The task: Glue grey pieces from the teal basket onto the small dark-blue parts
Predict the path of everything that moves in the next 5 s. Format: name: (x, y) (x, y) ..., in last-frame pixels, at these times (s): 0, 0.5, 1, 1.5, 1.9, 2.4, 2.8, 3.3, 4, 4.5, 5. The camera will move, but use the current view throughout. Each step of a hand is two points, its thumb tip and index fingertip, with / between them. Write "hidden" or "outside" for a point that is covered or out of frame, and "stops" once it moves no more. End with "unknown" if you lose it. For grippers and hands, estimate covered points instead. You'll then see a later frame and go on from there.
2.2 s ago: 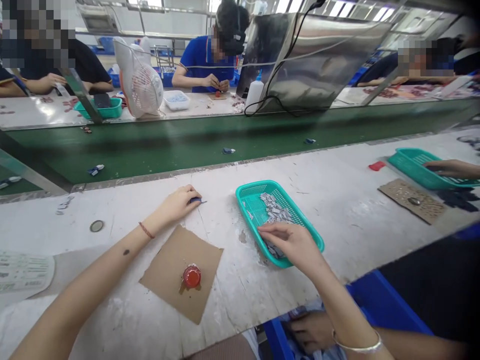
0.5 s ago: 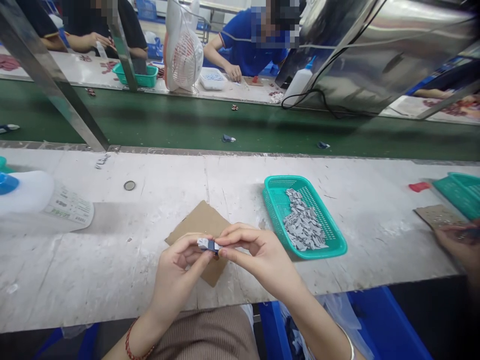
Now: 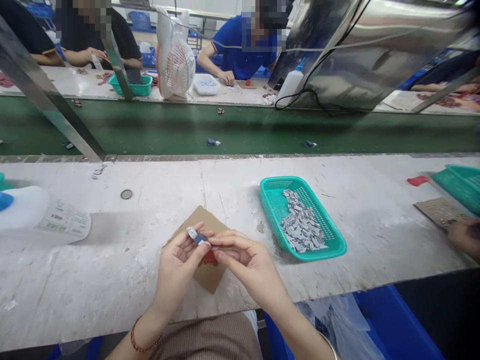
dark-blue part with grey tip: (198, 237) (150, 160) (115, 152) (63, 139) stops
dark-blue part with grey tip: (214, 142) (214, 142) (214, 142) (198, 135) (198, 156) (168, 235) (172, 259) (185, 257) (197, 254) (201, 252) (183, 210)
small grey piece: hidden hidden (276, 204) (279, 212) (281, 217) (267, 222) (210, 250) (212, 250) (207, 257) (208, 258) (176, 219)
left hand: (207, 239)/(203, 223) (158, 164)/(152, 158) (168, 142)/(167, 137) (186, 145)/(187, 143) (182, 169)/(185, 168) (174, 235)/(175, 230) (177, 259)/(178, 253) (192, 259)/(192, 252) (204, 259)/(205, 250) (213, 259)/(211, 239) (181, 213)/(172, 198)
right hand: (215, 250)/(210, 244) (279, 208)/(273, 209) (278, 207)/(274, 210) (281, 213)/(276, 213) (282, 217)/(281, 221) (268, 227)/(265, 224) (216, 252)/(206, 253) (214, 251)/(207, 249) (207, 261)/(202, 254) (209, 262)/(207, 251) (291, 212)/(283, 208)

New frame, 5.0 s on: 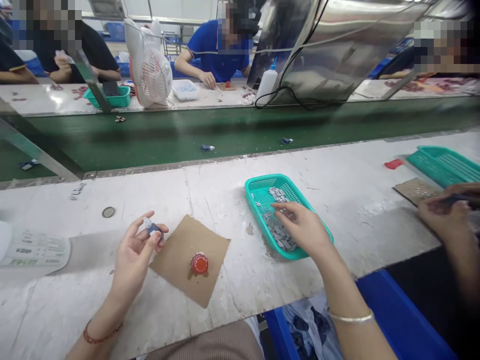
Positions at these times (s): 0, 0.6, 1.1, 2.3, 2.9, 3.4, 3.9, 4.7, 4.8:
dark-blue part with grey tip: (154, 229) (152, 147) (26, 168) stops
dark-blue part with grey tip: (208, 148) (208, 148) (198, 143) (152, 268) (165, 275) (176, 269) (176, 271) (182, 262) (179, 261)
small grey piece: hidden (270, 211) (272, 222) (217, 256) (199, 259) (189, 266) (189, 271) (196, 265) (194, 265)
left hand: (161, 228)/(153, 212) (153, 155)/(150, 151) (190, 150)/(190, 145) (161, 266)/(164, 261) (176, 274)/(178, 264) (188, 269)/(189, 259) (190, 271)/(192, 257) (193, 266)/(195, 244) (193, 262)/(195, 243)
right hand: (276, 211)/(268, 208) (274, 210)/(267, 209) (273, 222)/(270, 224) (223, 253)/(218, 252) (199, 261)/(195, 261) (189, 270)/(189, 262) (187, 277)/(191, 271) (194, 269)/(191, 262) (194, 268)/(191, 256)

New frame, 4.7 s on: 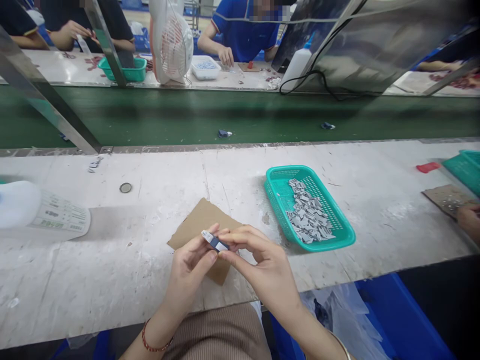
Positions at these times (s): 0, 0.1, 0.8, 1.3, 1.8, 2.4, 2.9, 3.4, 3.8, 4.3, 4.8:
dark-blue part with grey tip: (214, 241) (212, 240) (215, 222) (208, 196) (156, 126) (145, 127) (135, 127) stops
dark-blue part with grey tip: (224, 133) (224, 133) (224, 133) (224, 133) (224, 133) (224, 133) (188, 122) (187, 142) (169, 224) (184, 246) (190, 251)
small grey piece: hidden hidden hidden hidden hidden hidden (295, 213) (291, 214) (288, 212) (280, 217) (216, 243)
left hand: (217, 247)/(218, 227) (218, 244)/(218, 226) (211, 225)/(209, 207) (195, 201)/(193, 196) (155, 137)/(151, 129) (170, 136)/(172, 129) (179, 136)/(175, 137) (181, 161)/(180, 152) (183, 228)/(172, 224) (188, 243)/(181, 245) (196, 253)/(193, 244)
right hand: (220, 250)/(217, 243) (220, 249)/(218, 238) (260, 235)/(254, 234) (298, 210)/(288, 206) (296, 206)/(289, 206) (289, 202)/(287, 205) (296, 211)/(294, 217) (293, 217)/(288, 214) (288, 217)/(286, 216) (280, 220)/(276, 217) (225, 249)/(215, 246)

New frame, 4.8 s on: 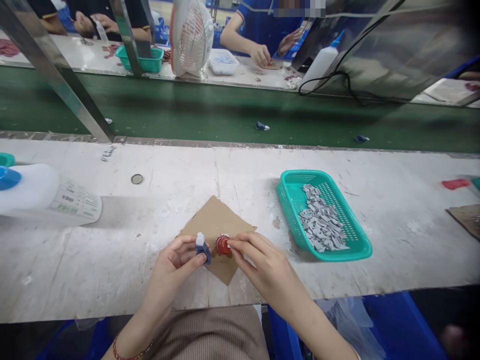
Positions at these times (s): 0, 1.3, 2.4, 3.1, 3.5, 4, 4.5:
dark-blue part with grey tip: (203, 249) (221, 249) (213, 220) (182, 122) (145, 121) (78, 120) (78, 120)
dark-blue part with grey tip: (262, 126) (262, 126) (262, 126) (262, 126) (262, 126) (266, 87) (231, 169)
small grey piece: (227, 243) (228, 251) (204, 227) hidden hidden hidden hidden
small grey piece: hidden hidden hidden hidden (311, 216) (313, 224) (310, 228)
left hand: (207, 251)/(204, 241) (225, 254)/(219, 244) (214, 221)/(205, 210) (182, 131)/(177, 122) (186, 127)/(186, 116) (194, 120)/(196, 119) (199, 176)/(203, 170)
right hand: (236, 250)/(226, 246) (234, 253)/(225, 254) (279, 237)/(264, 231) (308, 216)/(297, 217) (320, 213)/(304, 213) (317, 224)/(302, 219) (311, 227)/(305, 229)

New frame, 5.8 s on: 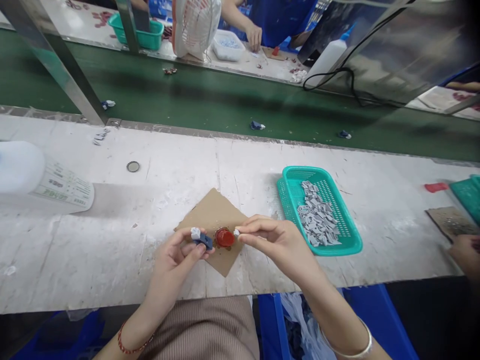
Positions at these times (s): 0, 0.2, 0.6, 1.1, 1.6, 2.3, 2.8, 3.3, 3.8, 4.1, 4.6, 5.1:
dark-blue part with grey tip: (203, 239) (218, 238) (224, 240) (227, 238) (226, 225) (184, 114) (137, 105) (62, 90) stops
dark-blue part with grey tip: (257, 125) (257, 125) (257, 125) (257, 125) (257, 125) (257, 125) (257, 125) (248, 103) (235, 186) (199, 227) (200, 241) (212, 242)
small grey piece: (236, 232) (241, 234) (231, 241) (228, 244) hidden hidden hidden hidden hidden hidden hidden hidden
small grey piece: hidden hidden hidden hidden hidden hidden hidden hidden (301, 188) (245, 232) (227, 237) (231, 238)
left hand: (207, 242)/(206, 233) (220, 241)/(218, 230) (226, 242)/(225, 231) (224, 242)/(224, 223) (218, 224)/(213, 210) (180, 125)/(175, 119) (194, 115)/(192, 107) (206, 111)/(206, 115) (208, 187)/(211, 179) (195, 225)/(193, 215) (200, 242)/(199, 234) (212, 245)/(211, 234)
right hand: (236, 235)/(234, 237) (241, 236)/(239, 234) (234, 244)/(232, 242) (233, 244)/(228, 239) (248, 239)/(236, 236) (300, 193)/(290, 195) (311, 196)/(299, 195) (300, 194)/(289, 195) (302, 189)/(298, 185) (250, 231)/(244, 232) (230, 237)/(225, 243) (235, 236)/(229, 241)

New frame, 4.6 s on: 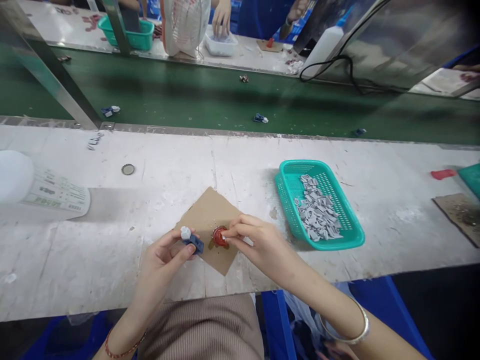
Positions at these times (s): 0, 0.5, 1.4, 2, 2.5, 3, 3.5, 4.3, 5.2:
dark-blue part with grey tip: (193, 241) (205, 242) (223, 247) (237, 244) (244, 234) (175, 165) (163, 109) (151, 107) (151, 107)
dark-blue part with grey tip: (260, 118) (260, 118) (260, 118) (260, 118) (260, 118) (260, 118) (260, 118) (212, 141) (207, 207)
small grey piece: (223, 236) (227, 236) (229, 247) (236, 247) (231, 242) (169, 173) hidden hidden hidden
small grey piece: hidden hidden hidden hidden hidden hidden hidden (265, 239) (227, 234)
left hand: (195, 242)/(195, 234) (208, 244)/(207, 233) (226, 249)/(224, 238) (230, 243)/(229, 224) (240, 243)/(236, 219) (178, 170)/(168, 157) (164, 117)/(164, 112) (196, 138)/(201, 140) (206, 209)/(207, 203)
right hand: (226, 235)/(222, 242) (231, 234)/(225, 240) (229, 251)/(231, 248) (240, 249)/(236, 238) (241, 247)/(240, 247) (316, 206)/(306, 201) (305, 201)/(297, 202) (272, 248)/(262, 246) (232, 238)/(225, 236)

